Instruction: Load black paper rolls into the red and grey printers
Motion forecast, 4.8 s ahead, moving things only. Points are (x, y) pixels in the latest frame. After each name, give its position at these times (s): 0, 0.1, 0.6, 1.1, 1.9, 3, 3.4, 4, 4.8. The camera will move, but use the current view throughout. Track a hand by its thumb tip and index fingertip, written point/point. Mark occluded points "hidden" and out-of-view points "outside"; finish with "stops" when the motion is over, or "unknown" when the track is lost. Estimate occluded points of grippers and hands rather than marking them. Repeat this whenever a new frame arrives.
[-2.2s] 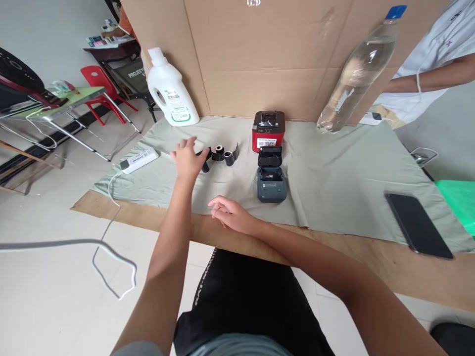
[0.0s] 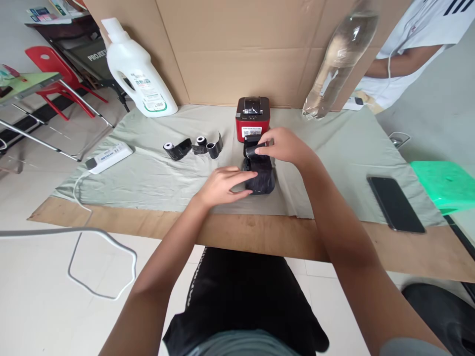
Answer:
grey portable printer: (259, 176) (259, 176) (259, 176) (259, 176) (259, 176) (258, 173) (258, 178) (282, 136) (296, 121)
black paper roll: (254, 153) (253, 154) (254, 155) (253, 158) (251, 165) hidden hidden hidden hidden
left hand: (252, 191)/(257, 176) (253, 193)/(259, 179) (250, 181)/(255, 181) (250, 182)/(255, 184) (251, 182)/(254, 183) (254, 190)/(252, 196) (257, 196)/(258, 198) (275, 210)/(277, 188) (242, 134)/(237, 118)
right hand: (257, 151)/(258, 151) (255, 155)/(256, 155) (258, 154)/(261, 158) (263, 161)/(252, 158) (261, 163)/(252, 163) (259, 166)/(254, 154) (250, 171)/(251, 158) (275, 138)/(292, 124) (256, 124)/(264, 112)

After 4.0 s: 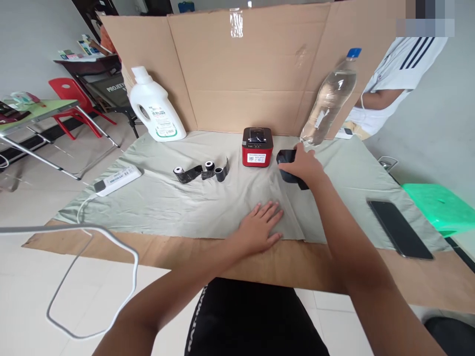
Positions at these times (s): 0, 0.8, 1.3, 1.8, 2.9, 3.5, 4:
grey portable printer: (290, 167) (301, 159) stops
red and black printer: (257, 147) (258, 145) (263, 156) (259, 188) (260, 192) stops
left hand: (283, 234)/(283, 211) (248, 159)/(243, 145) (251, 181)/(247, 156) (243, 215)/(239, 188) (234, 212)/(243, 192) (258, 193)/(248, 164) (255, 206)/(263, 205)
right hand: (279, 164)/(293, 151) (260, 151)/(267, 140) (262, 177)/(274, 150) unknown

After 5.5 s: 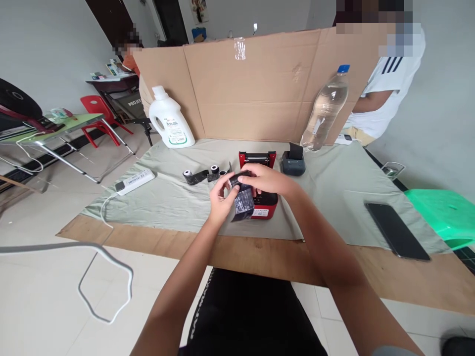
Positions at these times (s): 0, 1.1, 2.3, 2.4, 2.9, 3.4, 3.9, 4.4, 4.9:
black paper roll: (215, 172) (215, 172) (215, 172) (215, 172) (215, 172) (215, 172) (215, 172) (210, 147) (243, 166)
black paper roll: (238, 185) (236, 175) (229, 179) (227, 179) (206, 183) (204, 189) stops
left hand: (238, 185)/(233, 173) (239, 187)/(234, 179) (238, 188)/(230, 177) (232, 182)/(224, 176) (206, 178)/(202, 185) (201, 182)/(200, 190) (202, 172)/(201, 167) (211, 150)/(205, 153) (250, 177)/(237, 176)
right hand: (239, 182)/(240, 180) (237, 172)/(238, 165) (234, 179)/(235, 186) (238, 173)/(236, 178) (248, 156)/(250, 161) (248, 157)/(250, 162) (259, 150)/(259, 154) (260, 155)/(256, 159) (242, 168)/(242, 172)

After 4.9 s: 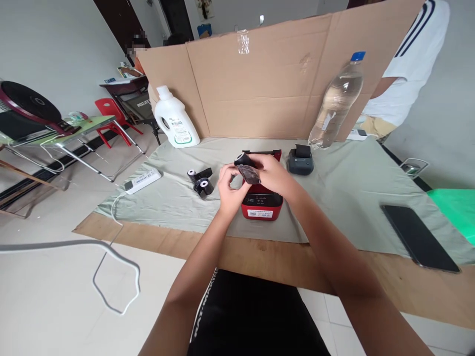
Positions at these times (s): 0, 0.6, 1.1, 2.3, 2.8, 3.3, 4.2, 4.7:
red and black printer: (262, 197) (262, 197) (262, 197) (263, 192) (263, 194) (262, 192) (258, 190) (258, 186)
black paper roll: (245, 166) (258, 185) (261, 190) (261, 192) hidden hidden hidden hidden
left hand: (253, 178)/(239, 176) (257, 204)/(260, 204) (260, 205)/(261, 206) (260, 206)/(263, 208) (266, 210)/(270, 211) (253, 197)/(253, 201) (238, 189)/(249, 189) (239, 188)/(249, 188)
right hand: (244, 168)/(245, 173) (259, 178)/(263, 184) (258, 184)/(257, 188) (272, 162)/(263, 160) (273, 181)/(266, 179) (272, 186)/(268, 174) (273, 183)/(274, 169) (274, 183)/(275, 170)

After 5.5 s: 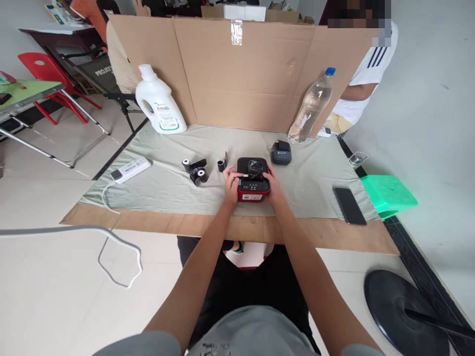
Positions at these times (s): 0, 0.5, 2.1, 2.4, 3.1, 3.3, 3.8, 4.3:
grey portable printer: (281, 153) (281, 153) (281, 153) (281, 153) (269, 170) (261, 178) (260, 182) (259, 182)
red and black printer: (252, 180) (250, 182) (253, 140) stops
left hand: (236, 178)/(242, 178) (235, 174)/(240, 174) (245, 142)/(249, 134) unknown
right hand: (262, 174)/(263, 163) (263, 175)/(263, 165) (260, 146)/(261, 138) (264, 145)/(266, 138) (262, 177)/(279, 165) (254, 185)/(272, 172) (253, 189)/(271, 176) (252, 189)/(270, 177)

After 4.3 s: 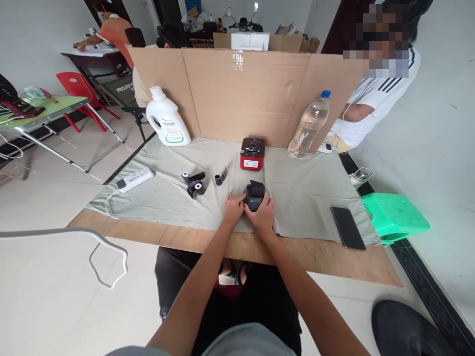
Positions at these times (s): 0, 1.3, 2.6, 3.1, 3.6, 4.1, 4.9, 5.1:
black paper roll: hidden hidden hidden (256, 193) (256, 193) (260, 194) (263, 189) (260, 184)
left hand: (240, 201)/(249, 196) (238, 201)/(248, 196) (245, 202)/(247, 182) (242, 204)/(253, 190) (249, 200)/(253, 193) (251, 202)/(252, 189) (253, 207)/(255, 195) (247, 196)/(253, 192)
right hand: (247, 204)/(265, 192) (246, 207)/(267, 188) (270, 196)/(271, 186) (274, 178)/(260, 177) (264, 186)/(259, 184) (259, 192)/(257, 192) (267, 191)/(267, 188) (264, 186)/(265, 182)

